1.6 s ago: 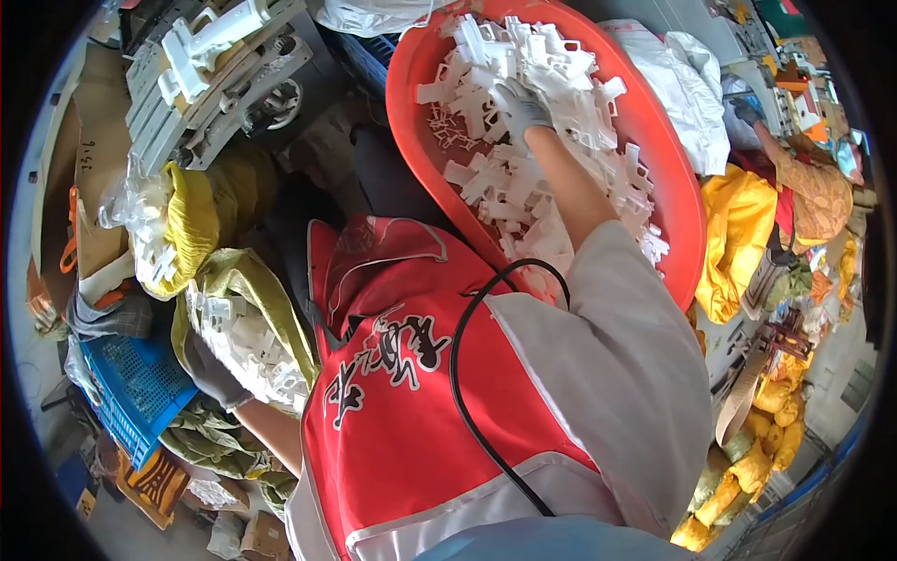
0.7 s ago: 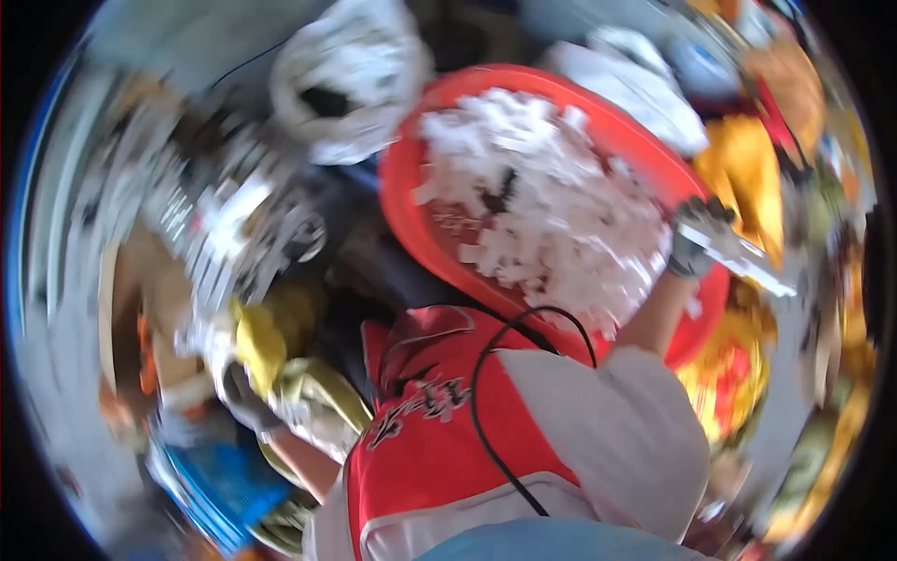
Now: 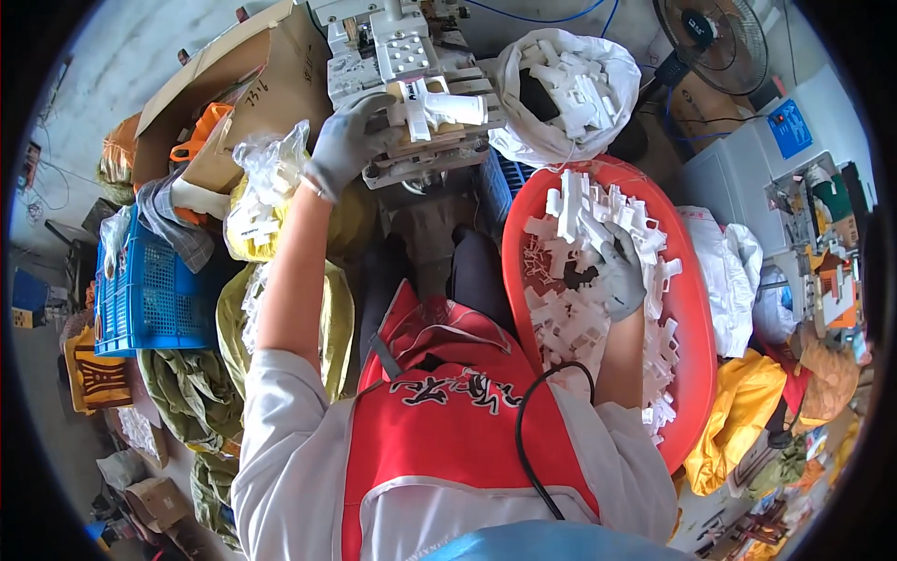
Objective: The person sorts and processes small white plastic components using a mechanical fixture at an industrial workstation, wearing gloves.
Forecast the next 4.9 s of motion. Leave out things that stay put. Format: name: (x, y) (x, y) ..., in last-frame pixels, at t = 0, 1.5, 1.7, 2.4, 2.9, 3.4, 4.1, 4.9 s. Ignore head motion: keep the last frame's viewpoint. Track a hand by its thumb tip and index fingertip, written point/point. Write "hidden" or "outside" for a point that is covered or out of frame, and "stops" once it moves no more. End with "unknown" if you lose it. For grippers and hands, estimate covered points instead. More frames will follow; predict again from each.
white plastic toy gun shell: (580, 213) (430, 108) (430, 108) (430, 108) (433, 111) (377, 102) hidden hidden
white plastic toy gun shell: hidden hidden hidden (577, 265) (570, 233) (479, 104) (428, 111) (428, 111)
left hand: (395, 130)/(387, 104) (265, 287)/(263, 277) (272, 288)/(272, 279) (332, 182)/(329, 165) (398, 123)/(387, 93) (342, 139)/(330, 120) (237, 318)/(232, 309) (292, 293)/(291, 283)
right hand: (604, 242)/(605, 223) (520, 301)/(522, 284) (539, 281)/(542, 268) (586, 290)/(593, 275) (586, 258)/(588, 240) (534, 138)/(526, 116) (560, 246)/(560, 235) (580, 272)/(594, 256)

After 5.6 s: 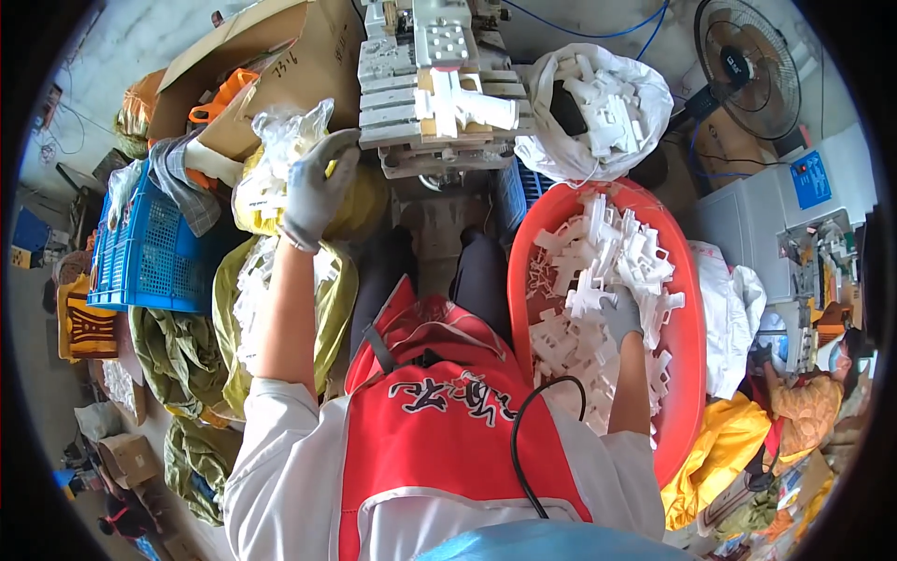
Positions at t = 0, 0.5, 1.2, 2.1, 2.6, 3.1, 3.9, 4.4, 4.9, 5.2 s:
yellow-green woven sack: (306, 323) (306, 323) (306, 323) (267, 328) (241, 341) (213, 328) (255, 358) (187, 380) (252, 356) (226, 355)
white plastic toy gun shell: (461, 105) (463, 108) (289, 185) hidden hidden hidden hidden hidden hidden hidden
white plastic toy gun shell: (590, 292) (570, 268) (466, 94) (445, 102) stops
left hand: (352, 154)/(355, 137) (423, 119)/(418, 80) (278, 225)/(266, 210) (233, 323)/(217, 322) (163, 339)/(163, 337) (139, 345)/(139, 337) (178, 374)/(176, 373) (80, 402)/(74, 397) (182, 381)/(188, 369) (139, 378)/(134, 377)
right hand: (604, 302)/(608, 289) (592, 285)/(595, 270) (508, 118)/(503, 102) (351, 261)/(367, 246) (324, 268)/(326, 275) (295, 230)/(296, 236) (330, 300)/(327, 303) (121, 217)/(114, 215) (309, 295)/(308, 301) (239, 286)/(238, 292)

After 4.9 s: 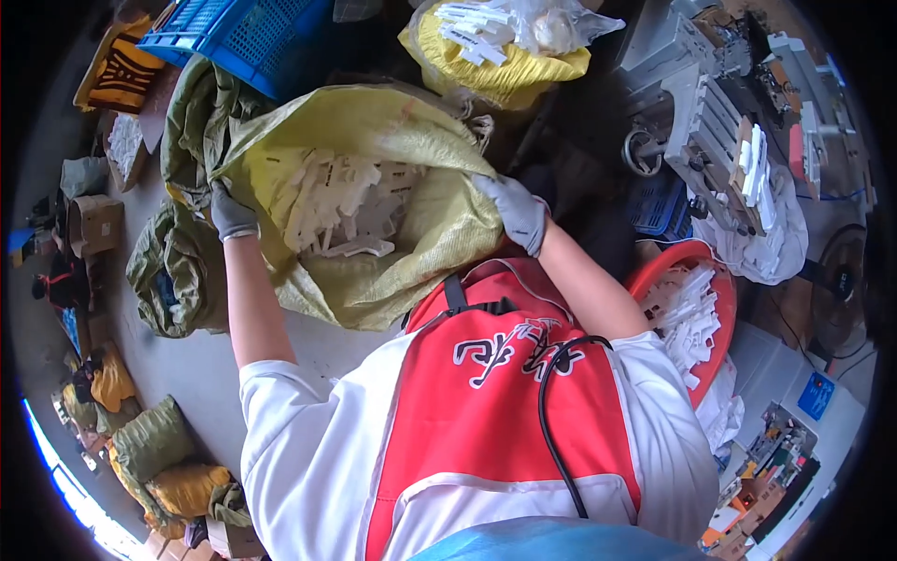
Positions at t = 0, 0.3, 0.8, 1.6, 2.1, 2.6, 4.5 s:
yellow-green woven sack: (362, 203) (330, 188) (368, 192) (367, 187) (409, 181) (387, 182) (365, 219)
left hand: (210, 180)/(224, 168) (156, 162)/(149, 157) (149, 165)/(160, 154) (280, 186)/(256, 160) (288, 147)/(294, 149) (253, 165)/(258, 148) (217, 213)/(213, 208)
right hand: (474, 174)/(459, 177) (445, 123)/(423, 126) (539, 127)/(521, 119) (452, 177)/(449, 172) (535, 126)/(520, 126) (505, 130)/(505, 116) (389, 328)/(388, 315)

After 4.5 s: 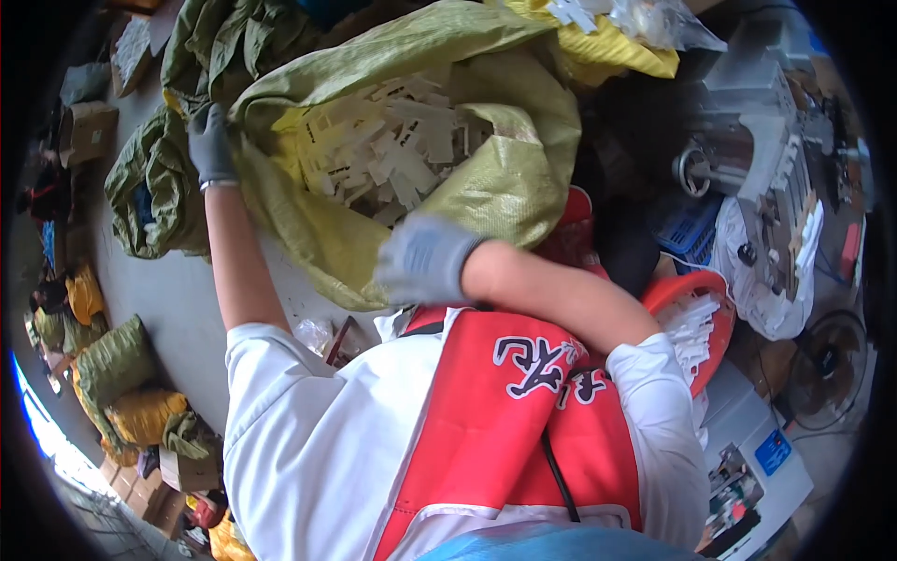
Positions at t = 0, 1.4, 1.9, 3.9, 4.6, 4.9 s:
yellow-green woven sack: (399, 151) (417, 131) (408, 151) (440, 102) stops
white plastic toy gun shell: (809, 241) (800, 241) (504, 168) hidden hidden hidden
left hand: (223, 109)/(219, 103) (327, 201)/(328, 183) (381, 156)/(383, 138) (587, 231)/(594, 224) (603, 226)/(611, 218) (640, 208)/(649, 199)
right hand: (399, 286)/(401, 270) (796, 277)/(811, 259) (583, 221)/(596, 179) (598, 380)/(605, 378) (643, 371)/(644, 371) (740, 384)/(751, 375)

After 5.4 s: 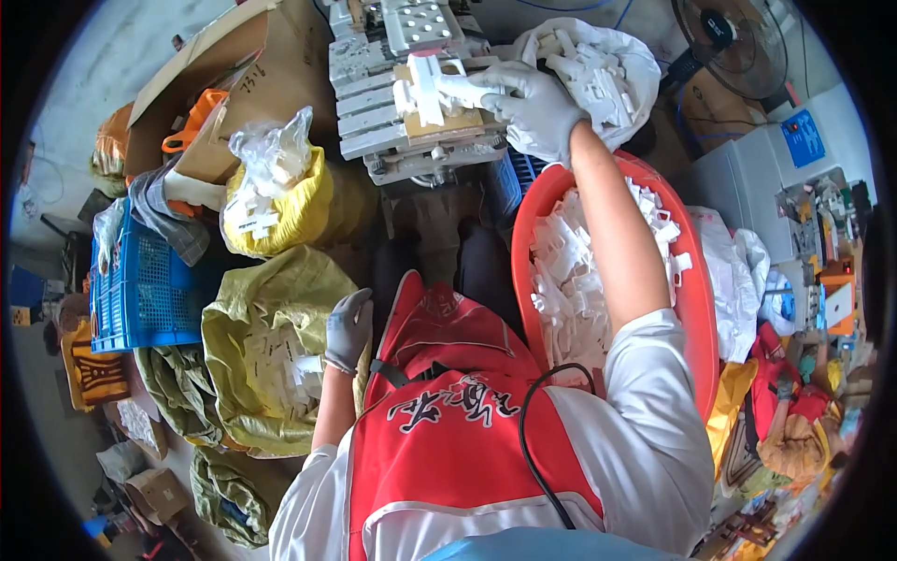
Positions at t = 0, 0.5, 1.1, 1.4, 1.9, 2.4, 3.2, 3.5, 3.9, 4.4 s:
white plastic toy gun shell: hidden hidden (572, 237) (581, 257) (584, 264) (589, 259) (571, 257) (578, 253) (577, 248) (585, 236)
left hand: (371, 305)/(370, 294) (381, 291)/(382, 280) (409, 287)/(410, 274) (405, 286)/(405, 274) (398, 286)/(397, 273) unknown
right hand: (486, 98)/(469, 79) (587, 166)/(583, 146) (559, 268)/(556, 262) (601, 272)/(607, 258) (587, 290)/(589, 269) (596, 287)/(603, 270) (582, 280)/(588, 263) (587, 278)/(593, 263) (582, 275)/(586, 259) (597, 264)/(599, 247)

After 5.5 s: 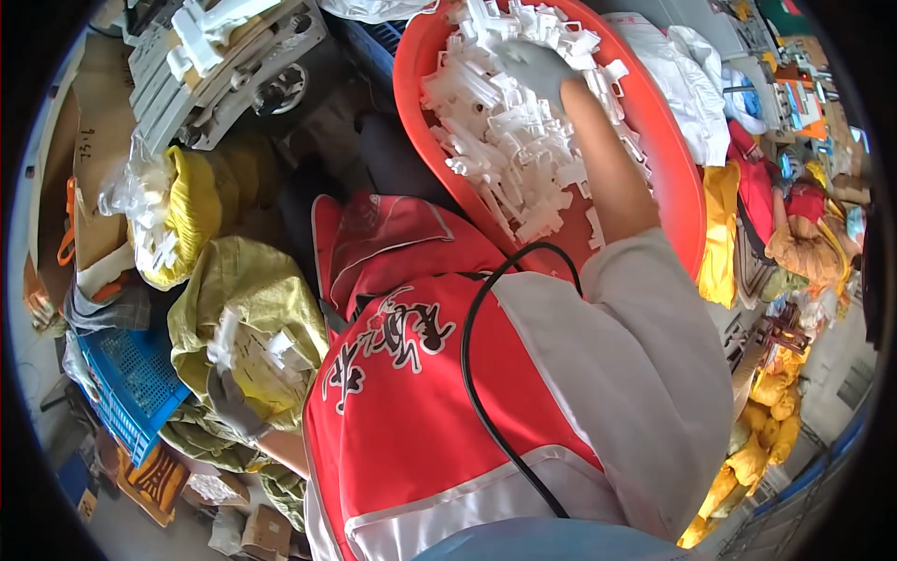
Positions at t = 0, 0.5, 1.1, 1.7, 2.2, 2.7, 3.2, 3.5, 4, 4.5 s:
white plastic toy gun shell: (210, 28) (210, 28) (210, 28) (210, 28) (215, 18) (185, 259) (261, 351) (261, 351) hidden hidden
white plastic toy gun shell: hidden (480, 93) (515, 99) (455, 73) (441, 23) (209, 29) stops
white plastic toy gun shell: hidden hidden hidden hidden hidden hidden hidden (477, 155) (489, 89) (473, 94)
left hand: (221, 375)/(212, 368) (229, 303)/(221, 292) (232, 274)/(224, 263) (170, 112)/(153, 90) (190, 69)/(175, 48) (199, 298)/(181, 288) (208, 383)/(200, 380) (227, 316)/(220, 306) (212, 269)/(205, 255) (173, 177)/(165, 160)
right hand: (493, 61)/(494, 52) (499, 126)/(489, 116) (538, 123)/(539, 98) (489, 106)/(486, 80) (499, 61)/(488, 36) outside (491, 123)/(482, 105) (500, 172)/(489, 142) (510, 110)/(497, 97) (494, 119)/(481, 103)

